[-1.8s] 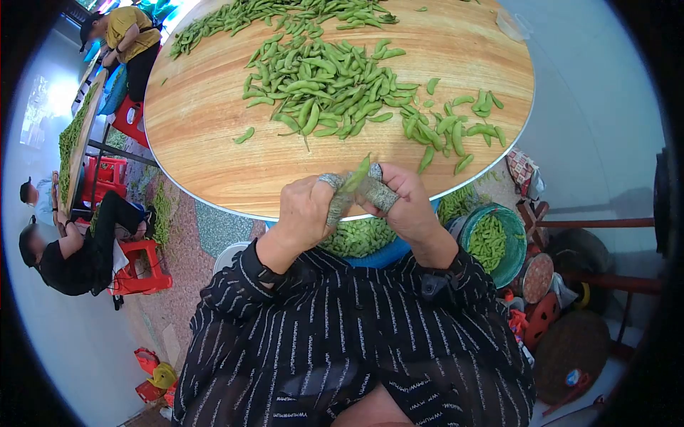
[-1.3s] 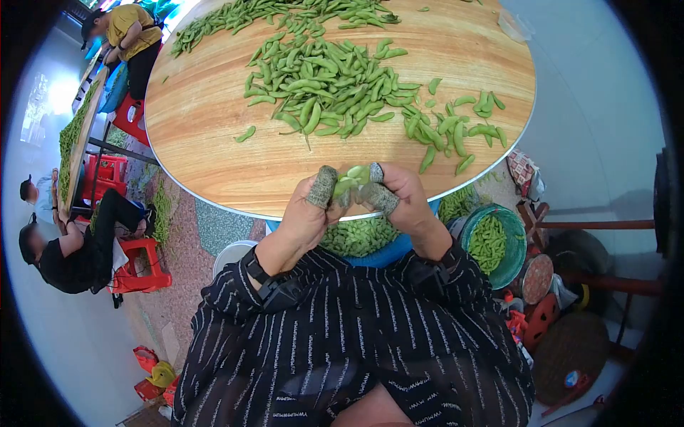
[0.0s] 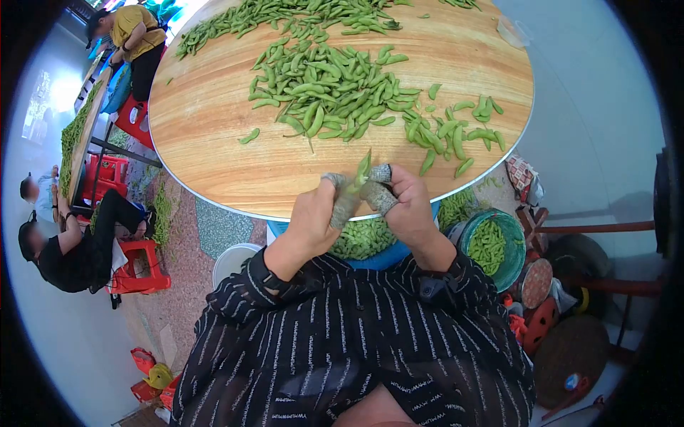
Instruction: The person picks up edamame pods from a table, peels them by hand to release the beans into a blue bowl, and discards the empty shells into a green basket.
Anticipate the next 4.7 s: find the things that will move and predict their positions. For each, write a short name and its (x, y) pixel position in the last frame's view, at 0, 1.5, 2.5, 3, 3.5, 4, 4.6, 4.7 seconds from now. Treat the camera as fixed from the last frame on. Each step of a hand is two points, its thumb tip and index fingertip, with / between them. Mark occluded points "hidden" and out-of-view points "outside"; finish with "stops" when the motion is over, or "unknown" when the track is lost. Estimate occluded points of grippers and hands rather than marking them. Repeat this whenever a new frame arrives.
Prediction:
green edamame pod: (359, 174) (351, 187) (344, 195) (353, 203) (347, 213) (347, 223) hidden hidden
left hand: (351, 200)/(343, 190) (346, 210)/(340, 198) (343, 211)/(338, 198) (334, 215)/(335, 202) (349, 218)/(351, 201) (340, 220)/(347, 209) (341, 257)/(350, 252) (346, 249)/(350, 239)
right hand: (365, 192)/(362, 182) (356, 208)/(352, 205) (370, 205)/(362, 194) (362, 205)/(358, 204) (360, 221)/(355, 214) (365, 233)/(365, 223) (452, 138)/(448, 128) (459, 177)/(458, 164)

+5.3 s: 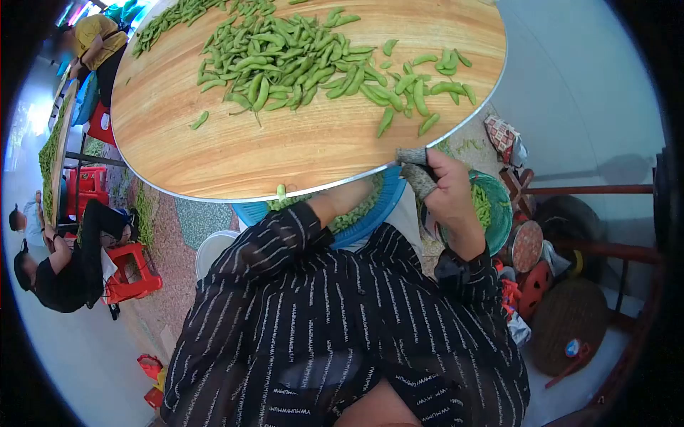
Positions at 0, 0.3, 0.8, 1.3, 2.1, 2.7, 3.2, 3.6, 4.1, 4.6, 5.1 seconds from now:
green edamame pod: hidden (332, 225) (296, 159) (297, 155) (329, 139) hidden hidden hidden hidden hidden hidden
green edamame pod: hidden hidden hidden hidden hidden hidden hidden hidden (414, 74) (346, 112) (338, 127)
left hand: (370, 185)/(370, 180) (320, 231)/(326, 216) (289, 182)/(283, 161) (289, 174)/(282, 155) (285, 188)/(288, 173) (303, 150)/(306, 143) (407, 56)/(420, 49) (396, 59)/(397, 52) (377, 39)/(378, 39) (336, 124)/(336, 91) (329, 146)/(328, 121)
right hand: (406, 172)/(402, 157) (355, 175)/(344, 157) (300, 176)/(292, 170) (295, 171)/(292, 167) (338, 149)/(334, 135) (436, 105)/(424, 91) (423, 111)/(408, 98) (435, 105)/(431, 94) (424, 93)/(423, 85) (349, 127)/(341, 129) (349, 134)/(342, 130)

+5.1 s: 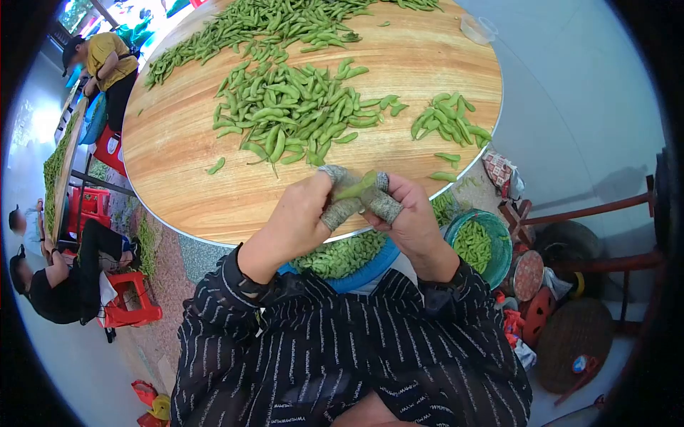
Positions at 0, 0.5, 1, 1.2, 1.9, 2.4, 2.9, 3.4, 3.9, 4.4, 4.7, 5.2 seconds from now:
small bunch of edamame pods: (449, 121) (449, 121) (449, 121) (449, 121) (450, 122) (500, 224) hidden hidden hidden hidden hidden hidden
green edamame pod: hidden hidden hidden hidden hidden hidden hidden (224, 197) (224, 197) (254, 187) (259, 191) (274, 211)
left hand: (347, 203)/(346, 181) (356, 151)/(354, 134) (352, 117)/(354, 110) (373, 117)/(369, 112) (426, 136)/(417, 104) (503, 233)/(496, 210) (308, 119)/(296, 86) (221, 156)/(215, 145) (297, 187)/(296, 174) (260, 190)/(249, 181) (268, 199)/(262, 197) (301, 226)/(303, 209)
right hand: (366, 193)/(359, 189) (451, 136)/(450, 127) (410, 103)/(406, 96) (401, 115)/(399, 109) (452, 86)/(450, 84) (502, 178)/(496, 173) (478, 185)/(476, 167) (351, 187)/(344, 174) (315, 218)/(303, 194) (482, 225)/(477, 213) (343, 210)/(332, 195) (302, 207)/(297, 191)

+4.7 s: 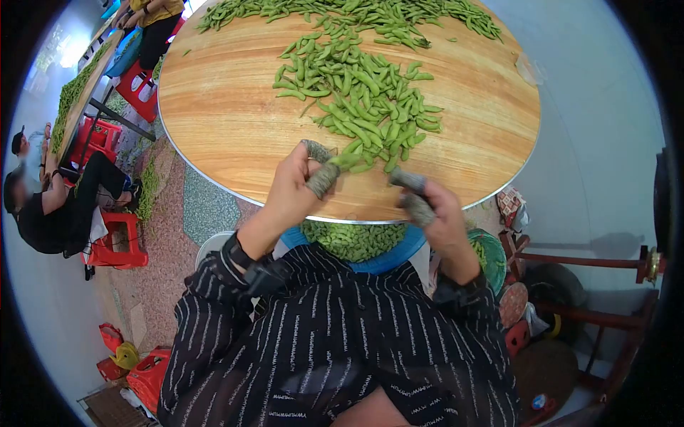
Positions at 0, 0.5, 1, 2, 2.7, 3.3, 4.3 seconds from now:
green edamame pod: (344, 160) (360, 183) (372, 190) (375, 184) (369, 195) (365, 206) hidden
left hand: (336, 170)/(328, 167) (359, 203)/(363, 188) (358, 202)/(363, 185) (361, 189)/(360, 181) (361, 196)/(362, 192) (358, 205)/(360, 201) (354, 189)/(349, 183)
right hand: (405, 198)/(397, 182) (374, 186)/(371, 170) (385, 196)/(378, 200) (371, 199)/(371, 192) (384, 218)/(380, 208) (374, 221)/(372, 215) (371, 183)/(366, 174)

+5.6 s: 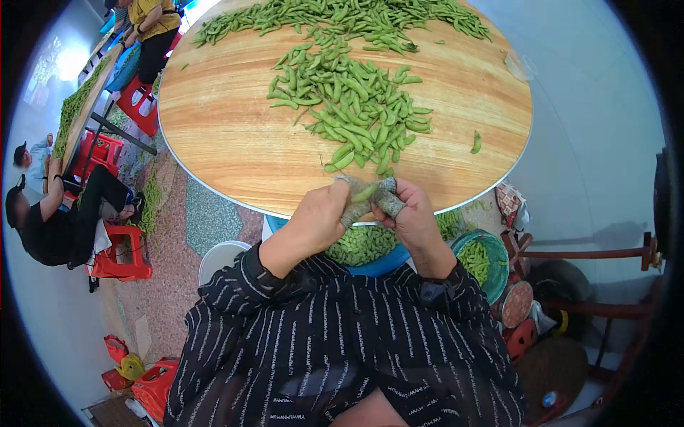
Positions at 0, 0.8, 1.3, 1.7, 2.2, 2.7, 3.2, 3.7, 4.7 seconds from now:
green edamame pod: (364, 193) (364, 187) (363, 197) (358, 202) (360, 202) (364, 203) (382, 193) (374, 187) (369, 205)
left hand: (355, 205)/(349, 192) (345, 173)/(364, 188) (362, 196)/(362, 195) (353, 188)/(358, 189) (350, 200)/(357, 192) (354, 207)/(362, 191) (357, 218)/(363, 200) (363, 207)/(359, 187) (355, 218)/(362, 197)
right hand: (376, 194)/(372, 193) (372, 197)/(367, 193) (367, 210)/(364, 208) (367, 209)/(369, 204) (374, 209)/(367, 198) (374, 209)/(370, 197) (390, 197)/(385, 186) (387, 185)/(381, 174) (381, 220)/(379, 210)

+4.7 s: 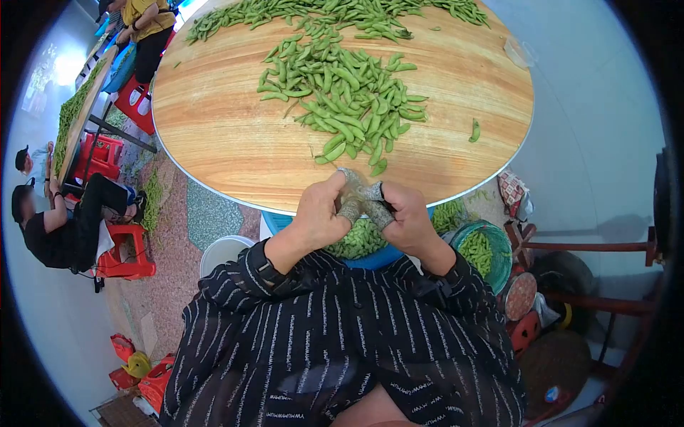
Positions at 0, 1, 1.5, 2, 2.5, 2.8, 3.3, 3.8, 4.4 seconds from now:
green edamame pod: hidden (336, 149) (324, 158) (329, 172) (339, 164) (360, 171) (351, 167) (357, 170) (355, 174)
left hand: (346, 212)/(353, 189) (337, 179)/(330, 171) (311, 168)/(299, 161) (317, 164)/(315, 157) (328, 165)/(332, 157) (346, 180)/(345, 165) (347, 190)/(346, 185) (346, 196)/(332, 185) (353, 203)/(335, 183)
right hand: (373, 213)/(371, 202) (401, 174)/(398, 161) (368, 149)/(362, 140) (381, 177)/(370, 162) (380, 186)/(371, 172) (370, 181)/(362, 161) (378, 176)/(371, 167) (366, 183)/(360, 182) (364, 189)/(355, 186)

